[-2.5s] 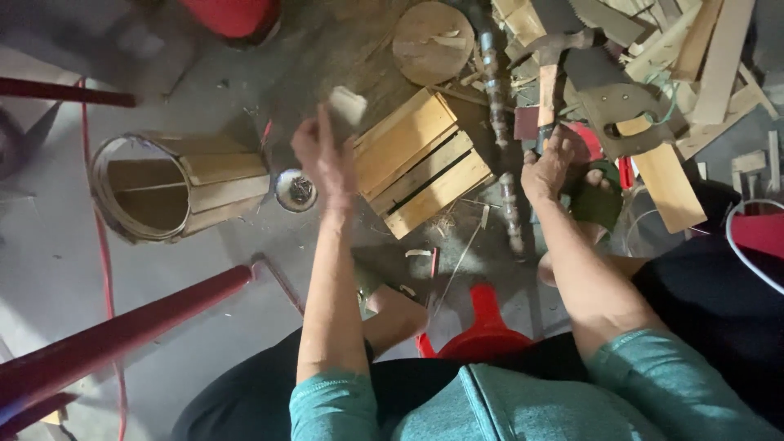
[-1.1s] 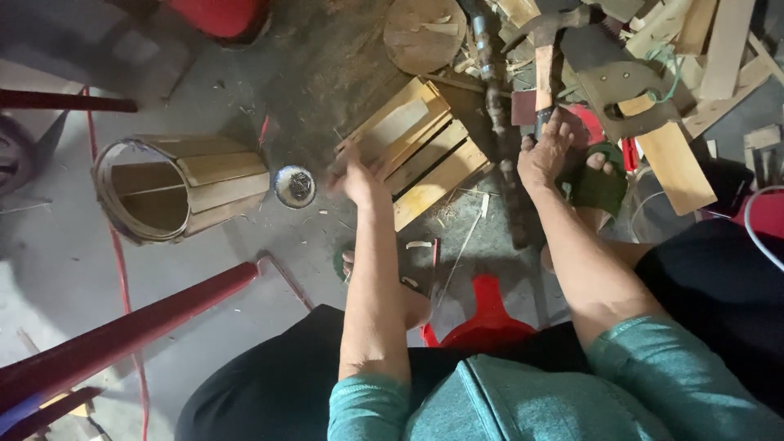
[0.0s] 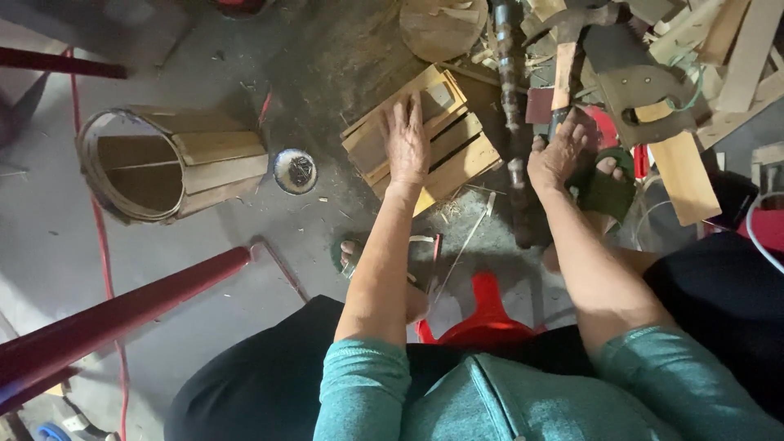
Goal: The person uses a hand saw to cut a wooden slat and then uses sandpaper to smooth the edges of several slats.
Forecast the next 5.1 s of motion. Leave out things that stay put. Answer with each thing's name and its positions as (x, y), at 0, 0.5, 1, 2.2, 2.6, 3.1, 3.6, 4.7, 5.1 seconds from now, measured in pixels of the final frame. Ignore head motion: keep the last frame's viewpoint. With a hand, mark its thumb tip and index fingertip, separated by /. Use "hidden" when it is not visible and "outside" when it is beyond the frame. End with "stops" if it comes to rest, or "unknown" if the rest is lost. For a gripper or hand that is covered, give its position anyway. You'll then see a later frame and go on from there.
hand saw: (622, 67) (622, 67) (622, 67) (613, 55) (619, 51) (648, 31) (659, 31) (482, 85) (469, 93)
left hand: (429, 128)/(415, 95) (445, 120)/(429, 92) (444, 119)/(426, 90) (440, 117)/(426, 88) (442, 112)/(429, 83) (442, 108)/(431, 83) (442, 115)/(431, 86) (433, 89)/(421, 95) (432, 108)/(423, 91)
right hand: (538, 138)/(575, 109) (537, 142)/(574, 112) (542, 139)/(576, 109) (579, 110)/(634, 76) (606, 111)/(654, 62) (655, 108)/(679, 47) (689, 124)/(703, 77) (532, 196)/(544, 167) (527, 205)/(526, 173)

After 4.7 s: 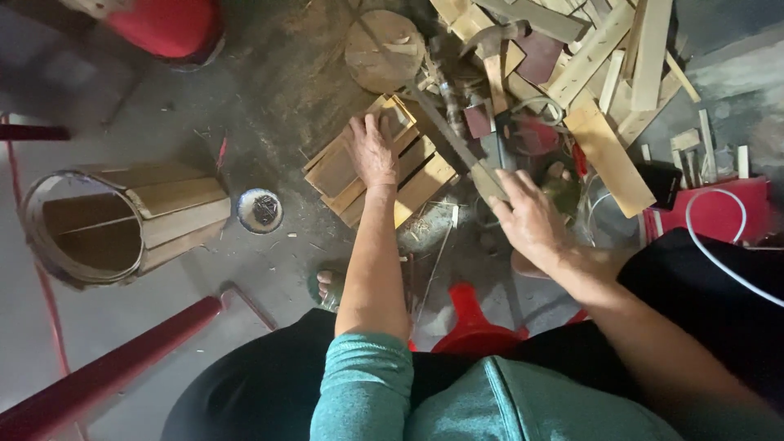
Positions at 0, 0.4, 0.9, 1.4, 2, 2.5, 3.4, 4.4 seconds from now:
hand saw: (429, 108) (418, 117) (418, 119) (417, 119) (407, 109) (411, 117) stops
left hand: (385, 116)/(374, 123) (387, 134)/(376, 119) (381, 120)/(375, 120) (380, 122)/(373, 116) (377, 127)/(373, 111) (400, 129)/(376, 108) stops
right hand: (490, 202)/(496, 174) (487, 211)/(481, 183) (490, 216)/(483, 190) (492, 217)/(485, 192) (478, 205)/(466, 181) (489, 217)/(475, 190) (488, 221)/(482, 190) (489, 218)/(485, 190)

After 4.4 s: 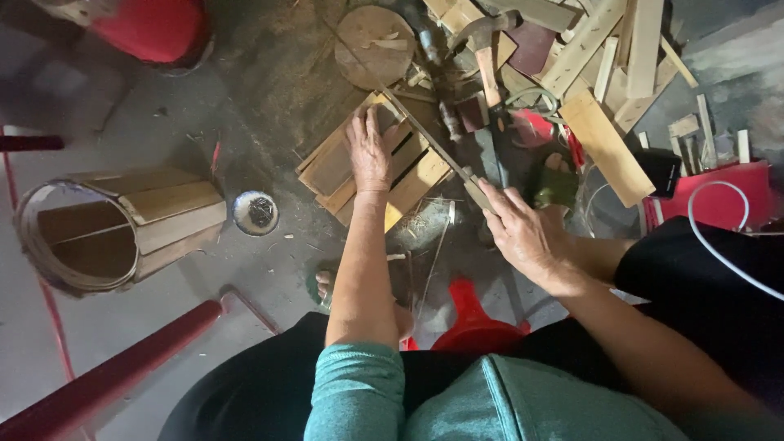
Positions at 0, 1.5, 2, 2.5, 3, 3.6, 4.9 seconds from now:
left hand: (396, 129)/(373, 106) (394, 129)/(372, 108) (394, 133)/(370, 109) (377, 125)/(352, 99) (341, 156)/(307, 162) (380, 142)/(374, 120) (389, 136)/(374, 122)
right hand: (485, 213)/(479, 185) (487, 217)/(483, 193) (490, 216)/(483, 191) (490, 217)/(484, 188) (491, 218)/(485, 190) (490, 219)/(483, 192) (483, 228)/(478, 202)

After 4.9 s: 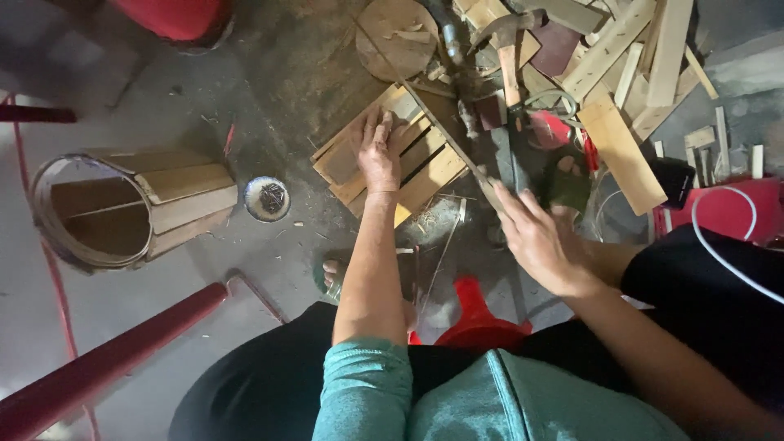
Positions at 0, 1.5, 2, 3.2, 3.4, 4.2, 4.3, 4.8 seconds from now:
hand saw: (425, 110) (430, 116) (425, 107) (397, 70) (429, 111) (399, 75) stops
left hand: (401, 127)/(387, 112) (414, 129)/(399, 102) (415, 128)/(400, 103) (414, 129)/(399, 103) (414, 127)/(399, 103) (415, 130)/(401, 104) (415, 129)/(401, 103) (409, 123)/(395, 95)
right hand: (492, 224)/(488, 198) (508, 219)/(501, 194) (501, 206)/(492, 176) (468, 181)/(459, 148) (506, 220)/(488, 196) (472, 177)/(465, 146) (473, 177)/(465, 146) (471, 171)/(460, 138)

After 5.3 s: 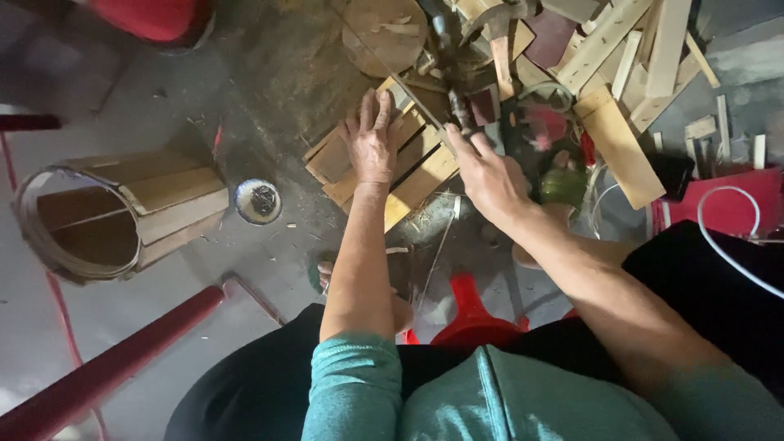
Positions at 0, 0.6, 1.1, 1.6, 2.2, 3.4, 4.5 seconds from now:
hand saw: (385, 69) (401, 87) (425, 112) (423, 110) (418, 97) (405, 83) (452, 74)
left hand: (398, 121)/(386, 92) (402, 120)/(387, 95) (400, 125)/(385, 105) (402, 126)/(386, 111) (405, 123)/(387, 107) stops
right hand: (460, 172)/(447, 138) (473, 189)/(461, 156) (504, 219)/(496, 189) (503, 216)/(486, 193) (492, 208)/(485, 180) (473, 193)/(459, 158) (498, 168)/(503, 134)

